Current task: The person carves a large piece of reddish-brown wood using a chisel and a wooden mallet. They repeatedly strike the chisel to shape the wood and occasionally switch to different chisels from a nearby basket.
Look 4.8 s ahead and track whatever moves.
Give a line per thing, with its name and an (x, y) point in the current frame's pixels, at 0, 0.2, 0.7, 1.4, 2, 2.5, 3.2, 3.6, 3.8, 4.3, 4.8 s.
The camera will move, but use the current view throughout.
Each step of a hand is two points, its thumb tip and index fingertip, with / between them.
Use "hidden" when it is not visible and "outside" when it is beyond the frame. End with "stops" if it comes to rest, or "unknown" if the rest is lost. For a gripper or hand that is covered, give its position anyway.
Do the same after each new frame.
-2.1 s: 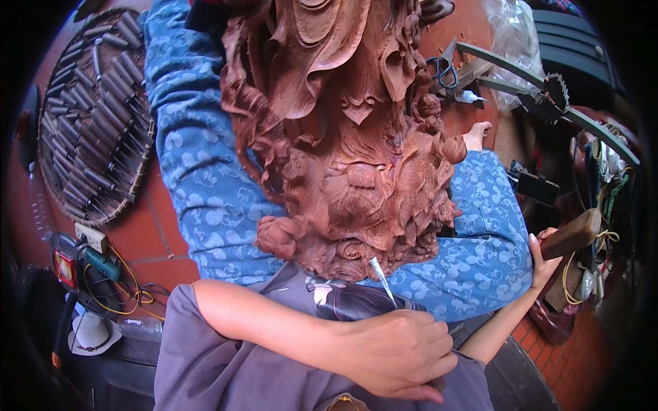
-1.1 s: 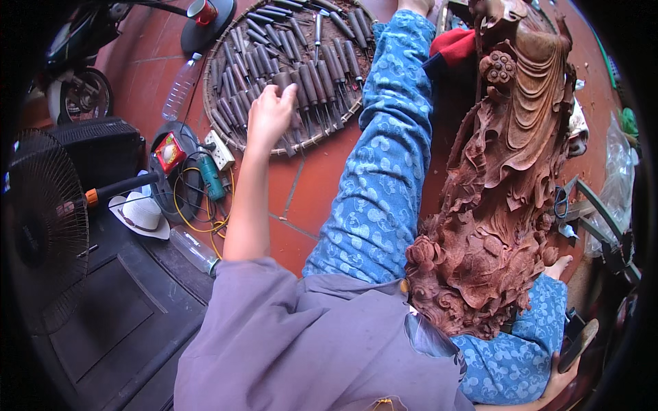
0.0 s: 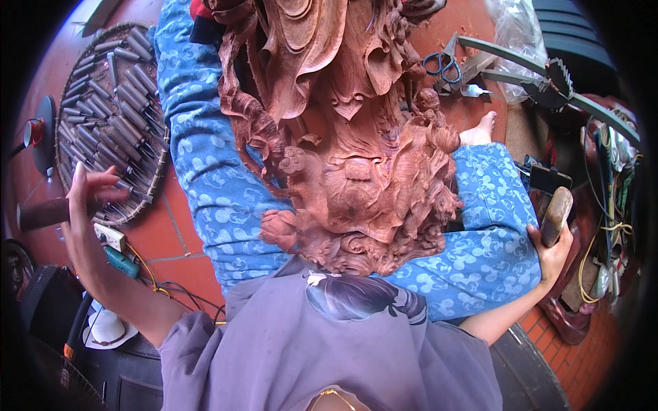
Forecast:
wooden mallet: (555, 217) (558, 217) (565, 222) (558, 294) (552, 298) (541, 303) (538, 305) (493, 340) (483, 348) (487, 347) (501, 342)
wooden-handled chisel: (60, 212) (297, 285) (418, 281) (408, 264) (395, 259) (394, 262) (394, 256) (390, 243) (391, 240) (396, 237) (400, 233)
left hand: (82, 170)/(100, 167) (273, 350)/(259, 256) (452, 392)/(438, 354) (451, 376)/(423, 335) (420, 372)/(398, 332) (399, 362)/(389, 326) (402, 356)/(390, 320) (406, 334)/(388, 308) (405, 329)/(388, 304) (415, 331)/(400, 306) (431, 330)/(412, 306)
right hand: (530, 229)/(546, 212) (532, 228)/(546, 215) (534, 231)/(549, 222) (560, 218)/(571, 227) (558, 231)/(564, 244) (550, 228)/(564, 242) (548, 231)/(563, 244) (512, 290)/(522, 312) (512, 300)/(514, 324) (518, 295)/(519, 317) (533, 282)/(538, 304)

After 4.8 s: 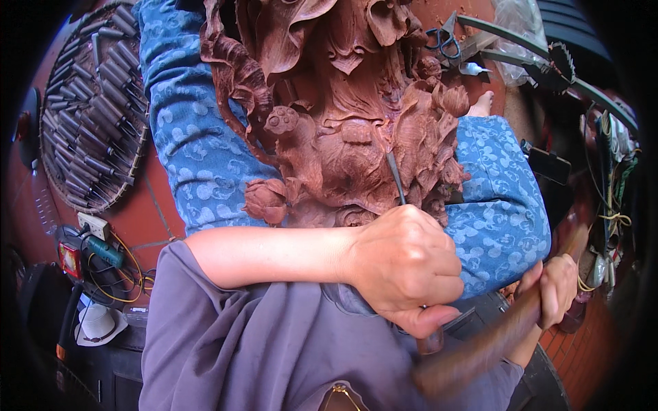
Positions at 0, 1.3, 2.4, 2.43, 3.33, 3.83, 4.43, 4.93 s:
wooden mallet: (511, 324) (543, 300) (533, 293) (528, 289) (542, 282) (548, 273) stops
wooden-handled chisel: (404, 201) (411, 191) (413, 200) (413, 200) (419, 202) (423, 196) (421, 193) (417, 191)
left hand: (442, 312)/(420, 284) (475, 294)/(445, 271) (471, 298)/(441, 276) (471, 299)/(441, 276) (491, 294)/(459, 275) (501, 279)/(469, 263) (500, 280)/(468, 261) (495, 275)/(458, 258)
right hand: (542, 260)/(550, 283) (550, 230)/(564, 246) (540, 221)/(555, 237) (539, 219)/(554, 234) (538, 211)/(560, 221) (554, 205)/(567, 219) (551, 209)/(568, 219) (548, 210)/(565, 220)

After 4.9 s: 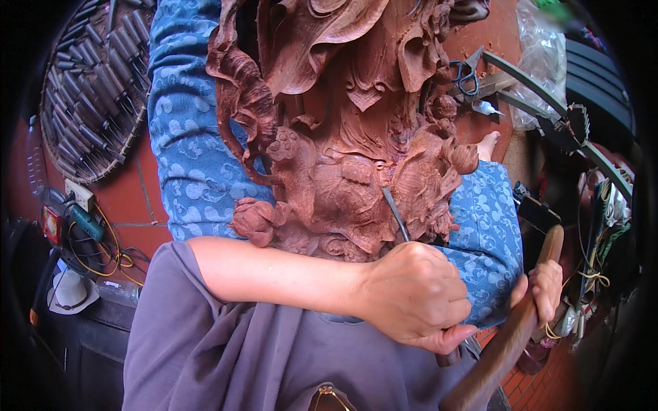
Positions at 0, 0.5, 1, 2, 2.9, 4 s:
wooden mallet: (518, 329) (519, 330) (520, 327) (518, 323) (523, 328) (511, 346)
wooden-handled chisel: (406, 238) (404, 238) (412, 258) (411, 232) (404, 231) (398, 234)
left hand: (462, 332)/(431, 310) (457, 329)/(427, 310) (464, 351)/(437, 331) (483, 319)/(452, 309) (464, 321)/(433, 307) (447, 335)/(417, 316)
right hand: (528, 273)/(542, 287) (528, 280)/(543, 296) (528, 269)/(548, 281) (535, 262)/(544, 280) (526, 282)/(541, 296) (522, 295)/(533, 312)

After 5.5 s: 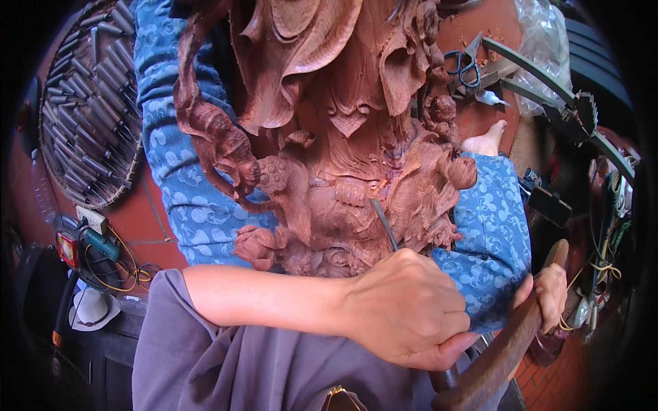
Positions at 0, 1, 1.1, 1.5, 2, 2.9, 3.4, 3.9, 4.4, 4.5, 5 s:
wooden mallet: (516, 334) (491, 354) (487, 356) (469, 367) (459, 373) (509, 342) (500, 333) (492, 343) (505, 354) (506, 354) (490, 347)
wooden-handled chisel: (396, 247) (387, 247) (386, 246) (378, 246) (377, 274) (401, 244) (392, 239) (385, 243) (399, 250) (397, 245) (389, 237)
left hand: (463, 340)/(428, 328) (429, 352)/(397, 332) (427, 354)/(394, 331) (405, 350)/(379, 332) (385, 381)/(359, 352) (482, 321)/(456, 314) (463, 325)/(431, 316) (439, 334)/(405, 320) (463, 341)/(429, 325) (468, 332)/(433, 320) (450, 331)/(414, 319)
right hand: (534, 274)/(544, 292) (510, 298)/(523, 317) (508, 297)/(520, 318) (496, 307)/(504, 328) (484, 313)/(495, 333) (517, 280)/(531, 294) (519, 270)/(528, 288) (510, 287)/(521, 306) (513, 294)/(526, 308) (513, 292)/(527, 306) (512, 285)/(521, 303)

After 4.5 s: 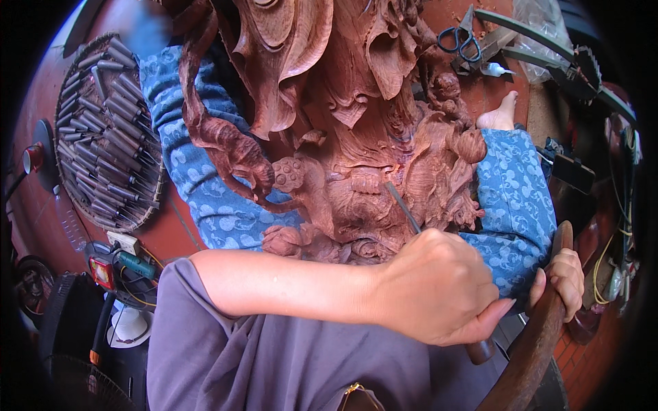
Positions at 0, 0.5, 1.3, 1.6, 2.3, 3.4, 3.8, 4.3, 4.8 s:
wooden mallet: (540, 334) (524, 328) (497, 339) (516, 349) (516, 352) (536, 357) (520, 350) (514, 372) (506, 361)
wooden-handled chisel: (417, 229) (408, 222) (396, 227) (420, 265) (420, 251) (422, 241) (412, 235) (399, 225) (403, 233)
left hand: (497, 313)/(460, 303) (477, 313)/(441, 303) (434, 338)/(402, 315) (451, 377)/(427, 347) (469, 344)/(442, 332) (472, 334)/(447, 321) (460, 332)/(428, 321) (437, 330)/(412, 317) (431, 348)/(404, 326)
right hand: (543, 267)/(558, 281) (541, 260)/(552, 279) (527, 271)/(538, 290) (513, 298)/(547, 305) (507, 304)/(543, 305) (548, 293)/(556, 309) (548, 294)/(555, 316) (539, 313)/(546, 332) (537, 295)/(546, 316)

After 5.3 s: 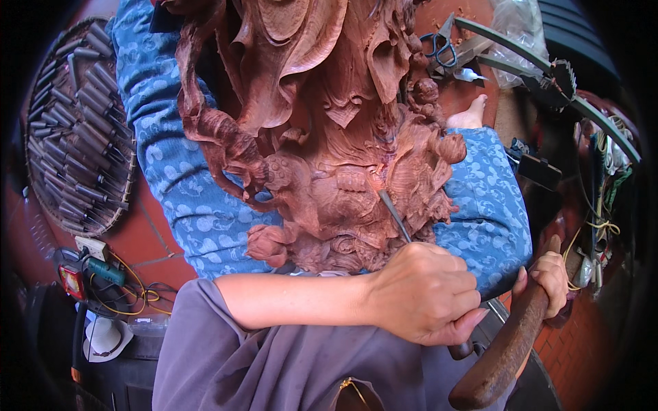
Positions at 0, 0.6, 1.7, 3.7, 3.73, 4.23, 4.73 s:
wooden mallet: (520, 327) (517, 320) (522, 330) (516, 344) (503, 339) (495, 336) (514, 351)
wooden-handled chisel: (408, 239) (407, 231) (409, 236) (395, 231) (396, 231) (387, 224) (403, 286)
left hand: (472, 315)/(448, 308) (476, 300)/(454, 297) (476, 305)/(454, 299) (455, 310)/(442, 304) (453, 310)/(440, 305) (437, 317)/(414, 306) (431, 390)/(423, 367)
right hand: (525, 264)/(536, 276) (527, 261)/(537, 273) (525, 268)/(539, 282) (530, 278)/(537, 293) (530, 279)/(537, 294) (525, 285)/(532, 301) (515, 303)/(531, 319)

